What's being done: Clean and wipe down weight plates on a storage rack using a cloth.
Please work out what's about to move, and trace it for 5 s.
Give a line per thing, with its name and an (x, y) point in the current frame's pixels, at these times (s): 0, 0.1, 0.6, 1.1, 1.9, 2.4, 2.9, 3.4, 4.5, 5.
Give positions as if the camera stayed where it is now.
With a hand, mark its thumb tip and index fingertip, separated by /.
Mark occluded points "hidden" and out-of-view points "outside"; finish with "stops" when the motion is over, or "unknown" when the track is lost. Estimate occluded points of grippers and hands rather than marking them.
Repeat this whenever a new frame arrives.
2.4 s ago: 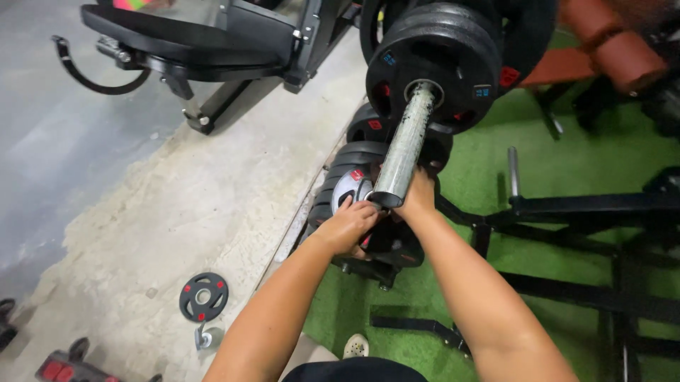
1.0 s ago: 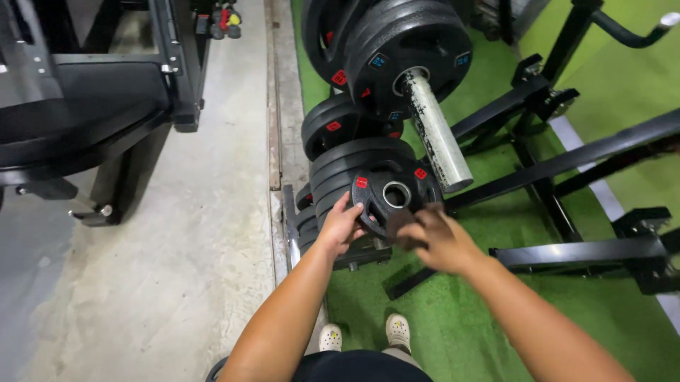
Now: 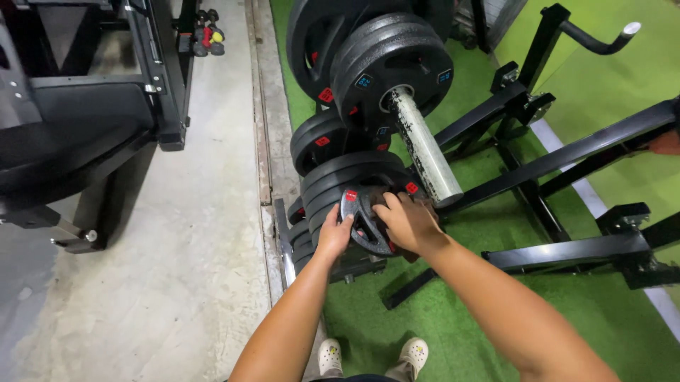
small black weight plate: (377, 216) (376, 216) (375, 214) (391, 215) (412, 208) (432, 238) (375, 221) (370, 218) (385, 209) (382, 204)
brown cloth: (402, 210) (402, 210) (397, 222) (434, 236) (438, 266) (463, 288) (429, 240) (420, 210) (387, 236) (427, 212)
left hand: (351, 214)/(338, 202) (348, 214)/(338, 204) (353, 215)/(326, 197) (369, 231)/(370, 199) (444, 233)/(434, 203) (420, 228)/(404, 225) (352, 225)/(336, 233) (365, 216)/(361, 191) (373, 203)/(378, 179) (371, 204)/(374, 175)
right hand: (390, 227)/(375, 207) (389, 224)/(382, 213) (383, 195)/(384, 199) (441, 219)/(441, 207) (438, 228)/(414, 249) (459, 242)/(436, 251) (412, 212)/(409, 207) (410, 201)/(426, 166) (371, 277)/(364, 263) (442, 228)/(429, 205)

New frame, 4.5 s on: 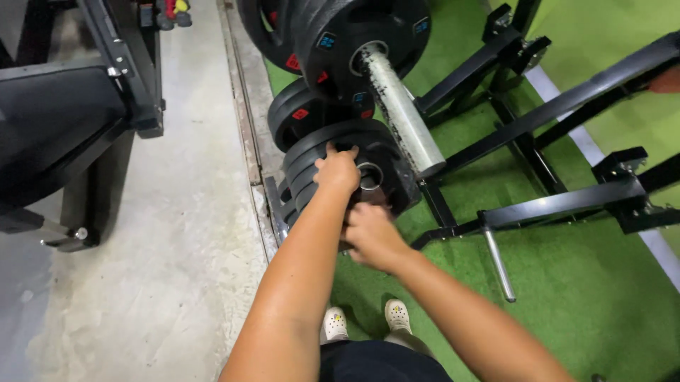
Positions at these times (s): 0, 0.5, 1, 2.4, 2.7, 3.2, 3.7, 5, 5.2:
small black weight plate: (368, 178) (365, 173) (371, 170) (372, 186) (369, 180) (393, 171) (376, 162) (369, 155) (377, 156)
brown cloth: (370, 206) (410, 177) (417, 150) (368, 181) (362, 177) (432, 120) (370, 152) (385, 170) (390, 174)
left hand: (355, 173)/(359, 146) (353, 174)/(354, 143) (349, 176)/(347, 145) (341, 178)/(302, 174) (333, 181)/(303, 167) (368, 175)/(330, 148) (379, 196)/(364, 174) (373, 190)/(364, 164) (374, 190)/(364, 165)
right hand: (356, 249)/(349, 235) (427, 193)/(412, 170) (432, 173)/(409, 164) (392, 204)/(364, 169) (375, 203)/(360, 160) (440, 146)/(449, 113) (364, 142)/(377, 123) (381, 136)/(384, 116) (376, 127)/(383, 113)

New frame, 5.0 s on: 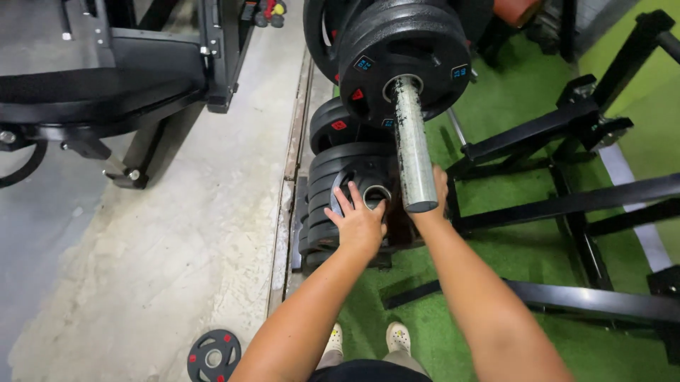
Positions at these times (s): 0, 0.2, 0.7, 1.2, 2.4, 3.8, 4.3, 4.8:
small black weight plate: (375, 197) (381, 199) (407, 200) (408, 181) stops
brown cloth: (402, 212) (405, 217) (462, 226) (472, 194) (519, 204) (509, 197) (517, 203) (544, 183)
left hand: (384, 227)/(383, 200) (385, 227)/(383, 201) (394, 219)/(381, 184) (443, 218)/(417, 180) (513, 152)/(498, 157) (515, 157)/(528, 153) (506, 153)/(525, 143) (554, 152)/(579, 128)
right hand: (407, 179)/(417, 161) (405, 169)/(417, 158) (466, 229)/(468, 202) (494, 187)/(487, 171) (568, 172)/(572, 171) (551, 197)/(557, 185) (565, 180)/(582, 178) (554, 195)/(550, 161)

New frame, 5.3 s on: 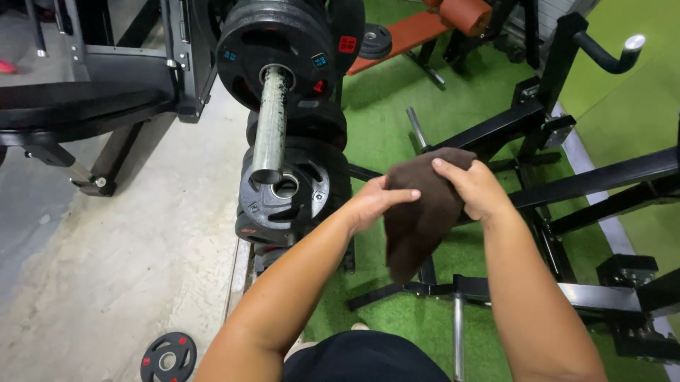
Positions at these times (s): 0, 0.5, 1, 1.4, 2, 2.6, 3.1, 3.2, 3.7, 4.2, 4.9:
small black weight plate: (284, 188) (284, 188) (284, 188) (284, 188) (284, 188) (284, 188) (284, 188) (284, 188) (284, 188) (284, 188) (295, 202)
brown cloth: (422, 207) (403, 161) (368, 48) (333, 46) (305, 58) (304, 117) (304, 135) (304, 134) (358, 76) (381, 180) (321, 221)
left hand: (417, 194)/(420, 183) (395, 126)/(393, 118) outside (301, 0)/outside outside (258, 109)/(261, 91) (279, 117)/(290, 150) (278, 118)/(289, 129) (319, 61)/(331, 17) (345, 176)/(321, 148) (310, 247)/(301, 204)
right hand: (437, 163)/(431, 159) (461, 130)/(450, 132) outside outside outside (352, 90)/(350, 77) (319, 104)/(321, 112) (320, 107)/(315, 113) (388, 81)/(344, 64) (389, 156)/(365, 164) (344, 227)/(334, 226)

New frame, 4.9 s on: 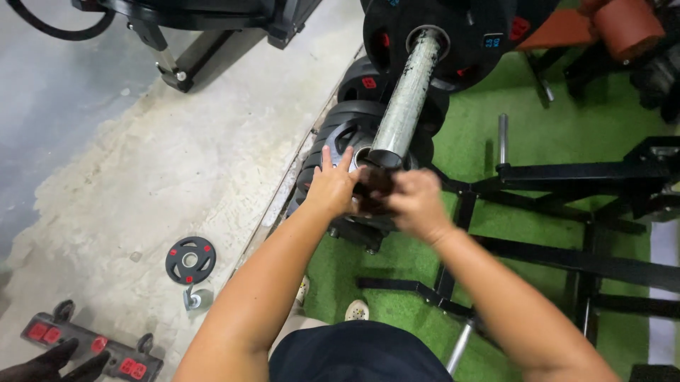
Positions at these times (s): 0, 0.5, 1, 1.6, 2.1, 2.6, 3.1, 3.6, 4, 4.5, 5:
small black weight plate: (363, 162) (341, 136) (339, 141) (320, 142) (301, 116) (335, 126) (351, 124) (350, 130) (340, 128) (322, 122) (306, 122)
brown cloth: (377, 191) (414, 159) (376, 194) (358, 183) (351, 181) (358, 192) (369, 122) (380, 120) (371, 169) (381, 160) (429, 248)
left hand: (354, 210)/(363, 167) (355, 211)/(362, 165) (339, 215)/(367, 176) (310, 202)/(352, 176) (325, 213)/(354, 143) (343, 197)/(352, 156) (349, 193)/(364, 171) (352, 199)/(369, 175) (353, 197)/(362, 187) (354, 219)/(365, 162) (398, 209)/(389, 155)
right hand: (396, 206)/(388, 202) (418, 183)/(409, 165) (396, 209)/(392, 190) (365, 191)/(370, 178) (356, 186)/(357, 171) (370, 213)/(367, 201) (372, 132)/(381, 125) (390, 132)/(391, 117) (385, 193)/(381, 174) (393, 188)/(393, 166) (419, 258)/(437, 244)

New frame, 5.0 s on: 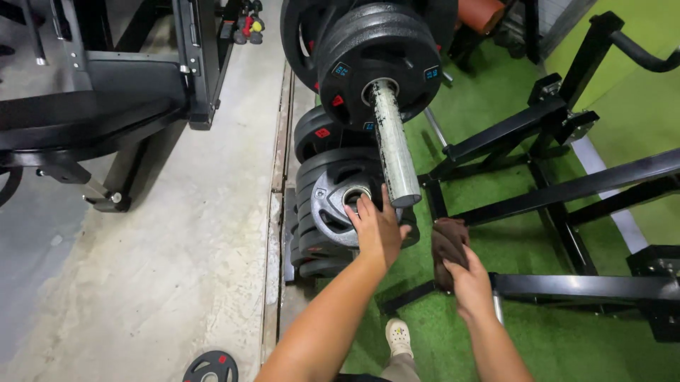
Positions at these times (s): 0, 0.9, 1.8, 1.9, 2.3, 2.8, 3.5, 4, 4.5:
small black weight plate: (355, 201) (355, 206) (351, 205) (349, 213) (353, 202) (349, 198) (344, 192) (347, 192) (351, 188)
brown cloth: (449, 249) (365, 175) (341, 168) (329, 183) (343, 236) (336, 153) (367, 204) (375, 199) (432, 217)
left hand: (411, 229)/(380, 186) (372, 256)/(368, 215) (340, 217)/(329, 205) (305, 207)/(301, 206) (279, 201)/(312, 208) (307, 203)/(314, 201) (315, 204)/(321, 204) (313, 197)/(323, 201) (327, 177)/(317, 190)
right hand: (446, 263)/(453, 242) (381, 187)/(388, 163) (358, 188)/(345, 172) (349, 198)/(333, 186) (369, 241)/(350, 235) (347, 161)/(343, 156) (384, 229)/(372, 212) (389, 223)/(380, 209) (439, 215)/(431, 209)

